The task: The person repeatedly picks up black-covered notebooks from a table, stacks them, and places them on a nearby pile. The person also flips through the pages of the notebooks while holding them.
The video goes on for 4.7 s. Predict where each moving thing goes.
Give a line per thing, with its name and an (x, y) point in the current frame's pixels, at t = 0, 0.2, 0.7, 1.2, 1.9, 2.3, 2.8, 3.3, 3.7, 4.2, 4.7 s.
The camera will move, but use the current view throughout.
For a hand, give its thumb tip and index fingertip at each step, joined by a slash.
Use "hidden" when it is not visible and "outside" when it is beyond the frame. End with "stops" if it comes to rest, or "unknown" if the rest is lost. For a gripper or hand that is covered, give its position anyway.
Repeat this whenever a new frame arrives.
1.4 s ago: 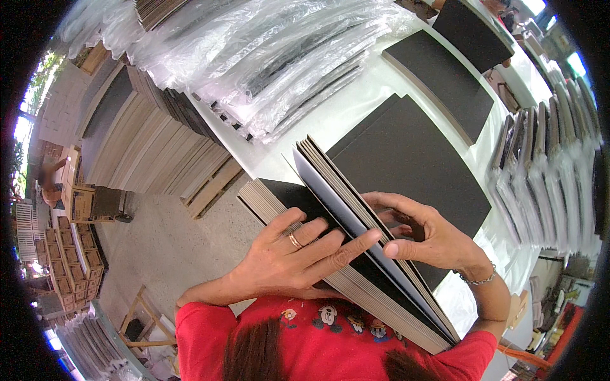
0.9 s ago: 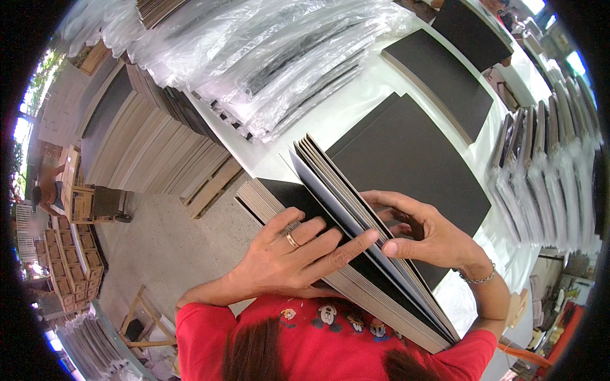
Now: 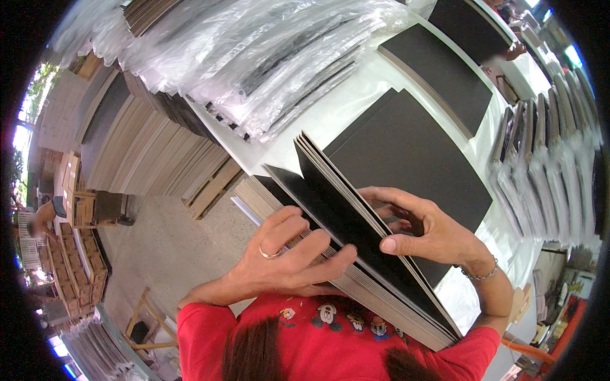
thick stack of black boards: (351, 253) (352, 250) (351, 252) (350, 253) (347, 257) (346, 257) (349, 260) (351, 272) (348, 277) (359, 252) (411, 198)
left hand: (339, 277)/(355, 243) (336, 285)/(356, 242) (334, 291)/(368, 239) (331, 291)/(363, 241) (337, 287)/(367, 239) (336, 282)/(363, 245) (316, 274)/(342, 249) (275, 190)/(273, 171) (254, 160)/(268, 158) (289, 183)/(286, 164) (357, 136)/(345, 107)
right hand: (383, 247)/(363, 194) (383, 246)/(363, 192) (381, 251)/(360, 194) (381, 251)/(360, 195) (380, 254)/(357, 197) (383, 251)/(359, 193) (368, 260)/(349, 206) (509, 326)/(517, 311) (421, 330)/(428, 318) (421, 313)/(436, 309) (459, 278)/(474, 272)

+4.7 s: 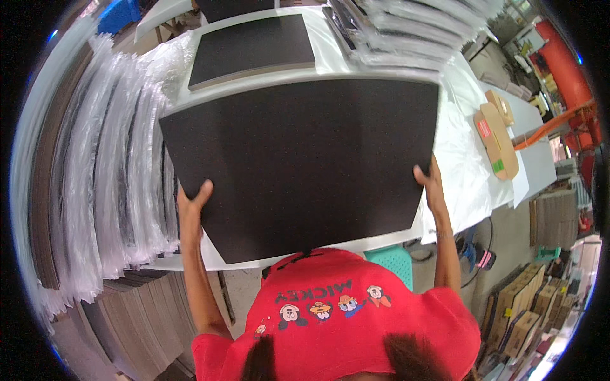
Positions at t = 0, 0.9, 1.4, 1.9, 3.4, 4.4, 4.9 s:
thick stack of black boards: (307, 164) (299, 139) (303, 138) (284, 165) stops
thin bunch of black boards: (102, 335) (102, 335) (102, 335) (102, 335) (109, 341) (109, 344) (138, 369)
left hand: (212, 184)/(194, 170) (222, 126)/(221, 135) (222, 130)/(201, 127) (168, 366)/(181, 348) (124, 339)/(116, 332) (118, 337)/(116, 336) (170, 376)/(159, 370)
right hand: (414, 166)/(423, 146) (374, 118)/(376, 115) (385, 113)/(380, 114) (384, 96)/(395, 80) (191, 294)/(186, 280) (214, 314)/(208, 302) (147, 309)/(155, 309)

